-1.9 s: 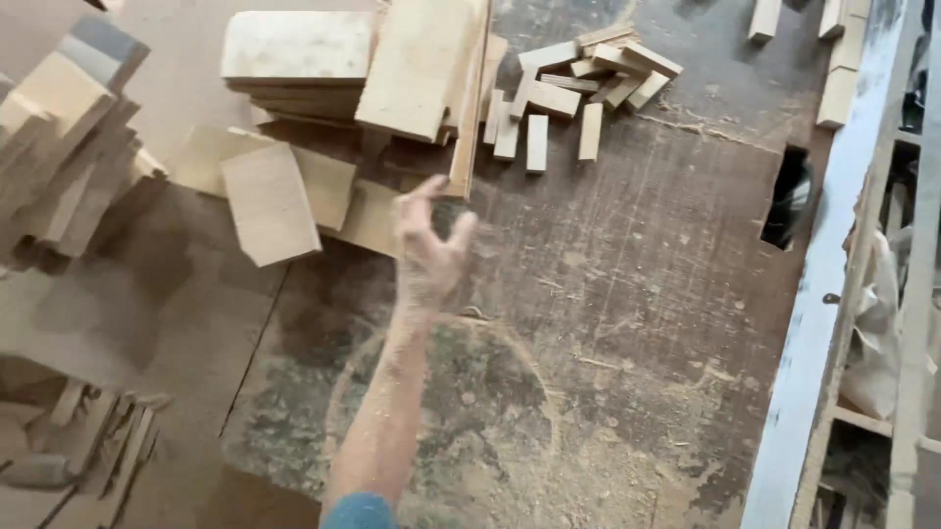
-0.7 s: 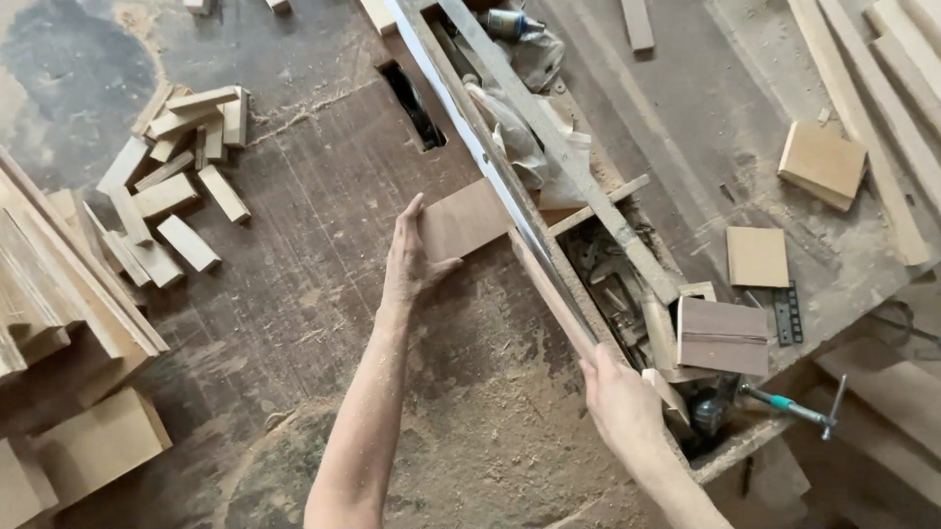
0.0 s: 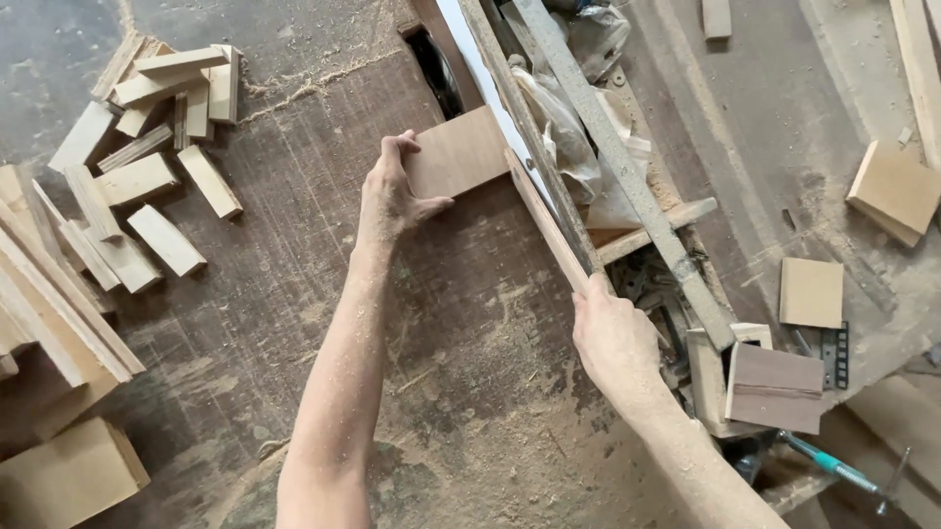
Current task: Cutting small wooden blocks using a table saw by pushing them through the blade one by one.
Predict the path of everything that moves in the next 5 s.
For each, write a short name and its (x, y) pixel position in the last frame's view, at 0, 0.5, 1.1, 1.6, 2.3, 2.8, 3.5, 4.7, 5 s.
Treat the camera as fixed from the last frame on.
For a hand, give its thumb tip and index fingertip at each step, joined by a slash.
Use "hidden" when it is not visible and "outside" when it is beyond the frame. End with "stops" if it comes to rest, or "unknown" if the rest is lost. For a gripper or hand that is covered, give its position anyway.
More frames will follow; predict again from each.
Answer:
pinkish plywood piece with a clipped corner: (456, 154) (424, 98) (442, 215) (491, 212) (454, 136) (420, 78) (490, 206) (440, 89) (419, 82)
long notched wooden push stick: (547, 223) (517, 165) (460, 45) (592, 290) (545, 208) (508, 135) (551, 145) (518, 158) (490, 109)
left hand: (449, 204)/(414, 152) (421, 151)/(384, 94) (445, 263)/(399, 200) (486, 260)/(459, 222) (448, 186)/(431, 153) (421, 131)/(404, 95) (482, 247)/(478, 229) (442, 130)/(439, 119) (424, 124)/(420, 111)
right hand: (575, 300)/(592, 301) (544, 237)/(563, 244) (499, 106)/(513, 107) (628, 365)/(646, 368) (576, 283)/(590, 285) (540, 211)/(556, 214) (601, 238)/(610, 264) (546, 234)/(563, 237) (522, 176)/(540, 175)

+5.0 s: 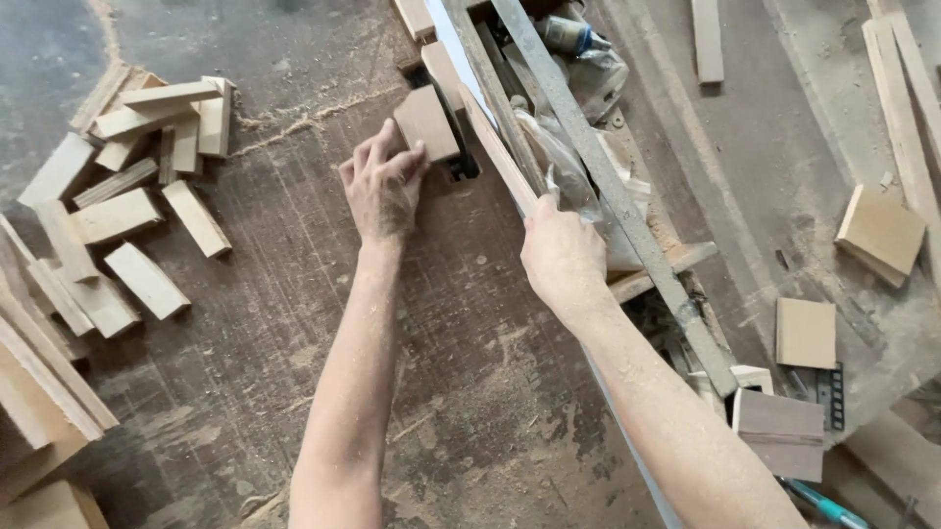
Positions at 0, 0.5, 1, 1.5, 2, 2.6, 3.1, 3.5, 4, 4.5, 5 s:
pinkish plywood piece with a clipped corner: (425, 125) (501, 250) (506, 232) (481, 180) (457, 179) (449, 175) (453, 172) (449, 159) (459, 153) (471, 146) (467, 129)
long notched wooden push stick: (498, 154) (529, 83) (594, 342) (567, 276) (607, 391) (600, 306) (579, 269) (578, 256) (570, 239) (539, 231) (523, 202)
left hand: (427, 164)/(423, 151) (504, 297)/(499, 289) (522, 292)/(520, 284) (497, 229)/(497, 227) (511, 218)/(503, 223) (510, 239)/(499, 207) (502, 224)/(499, 205) (497, 211)/(492, 193) (492, 208)/(459, 159) (467, 194)/(439, 139) (461, 171)/(425, 114)
right hand: (531, 223)/(547, 221) (577, 168)/(586, 194) (631, 420)/(644, 422) (601, 358)/(614, 359) (650, 487)/(647, 486) (635, 391)/(636, 379) (608, 354)/(615, 345) (611, 341)/(612, 330) (603, 324)/(614, 319) (572, 305)/(586, 308) (563, 276)/(575, 283)

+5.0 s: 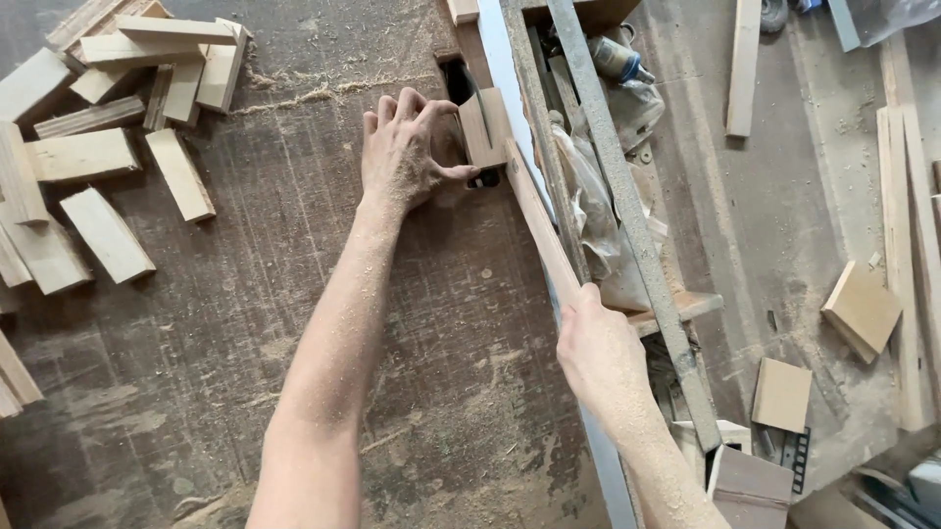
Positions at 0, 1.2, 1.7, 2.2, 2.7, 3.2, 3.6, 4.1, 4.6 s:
pinkish plywood piece with a clipped corner: (478, 131) (212, 189) (118, 88) stops
long notched wooden push stick: (541, 223) (523, 6) (732, 363) outside outside outside (624, 481) (603, 414) (586, 323)
long tan rectangular board: hidden hidden outside outside outside (467, 398) (497, 363) (477, 340) (455, 239)
left hand: (475, 176)/(448, 108) (167, 275)/(38, 210) outside outside outside (532, 410)/(520, 314) (515, 383)/(507, 318) (502, 361)/(494, 304) (473, 273)/(471, 216)
right hand: (571, 309)/(581, 319) (565, 140)/(574, 138) unknown

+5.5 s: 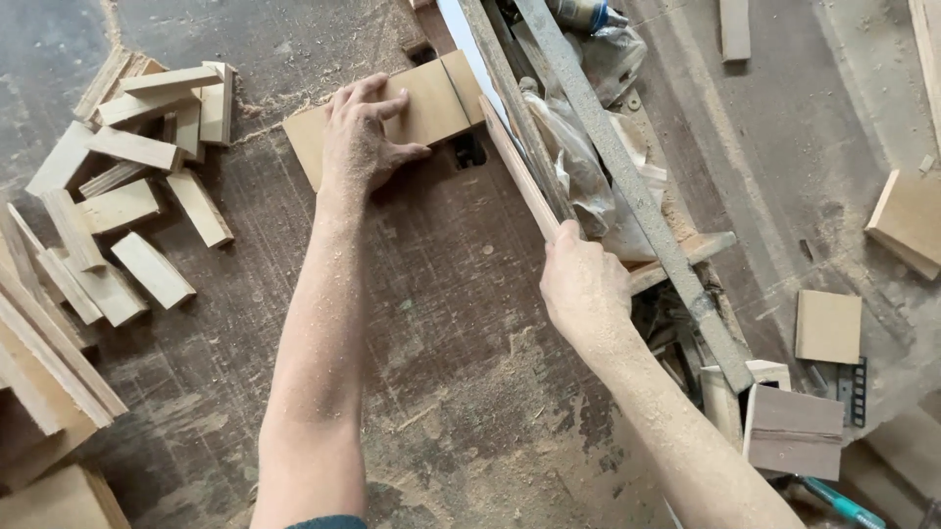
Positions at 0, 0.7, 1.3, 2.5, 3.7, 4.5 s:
long notched wooden push stick: (519, 169) (544, 72) (591, 323) (508, 156) (590, 320) (537, 211)
long tan rectangular board: (382, 119) (434, 268) (463, 257) (383, 108) (473, 249) (429, 145)
left hand: (424, 155)/(402, 97) (432, 323)/(417, 261) (463, 298)/(453, 244) (398, 164)/(386, 100) (468, 292)/(456, 249) (421, 199)/(412, 153)
right hand: (553, 246)/(566, 254) (582, 199)/(592, 219) (631, 407)/(648, 411) (543, 237)/(561, 241) (625, 405)/(641, 400) (567, 293)/(584, 296)

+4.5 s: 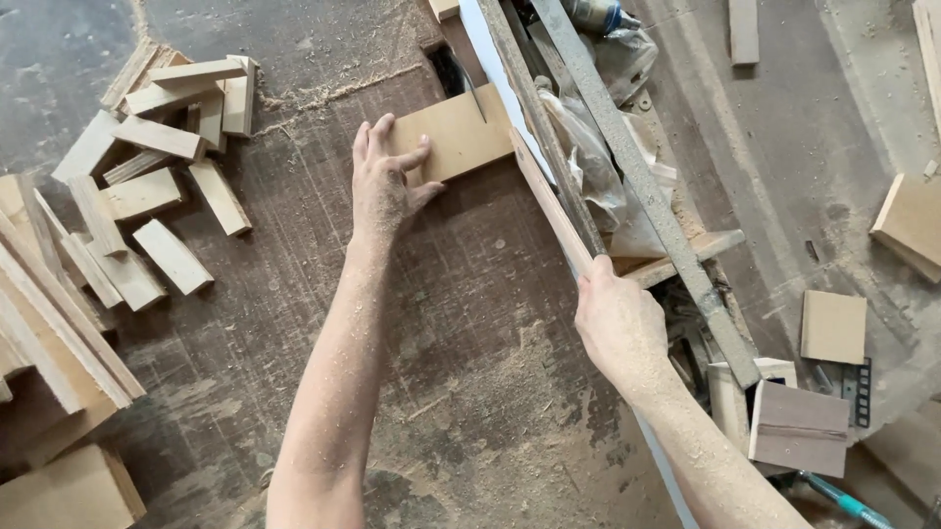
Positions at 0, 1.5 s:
long notched wooden push stick: (551, 203) (605, 314)
long tan rectangular board: (445, 138) (491, 226)
left hand: (435, 192)/(428, 146) (479, 275)/(480, 253)
right hand: (580, 284)/(596, 287) (642, 400)/(657, 402)

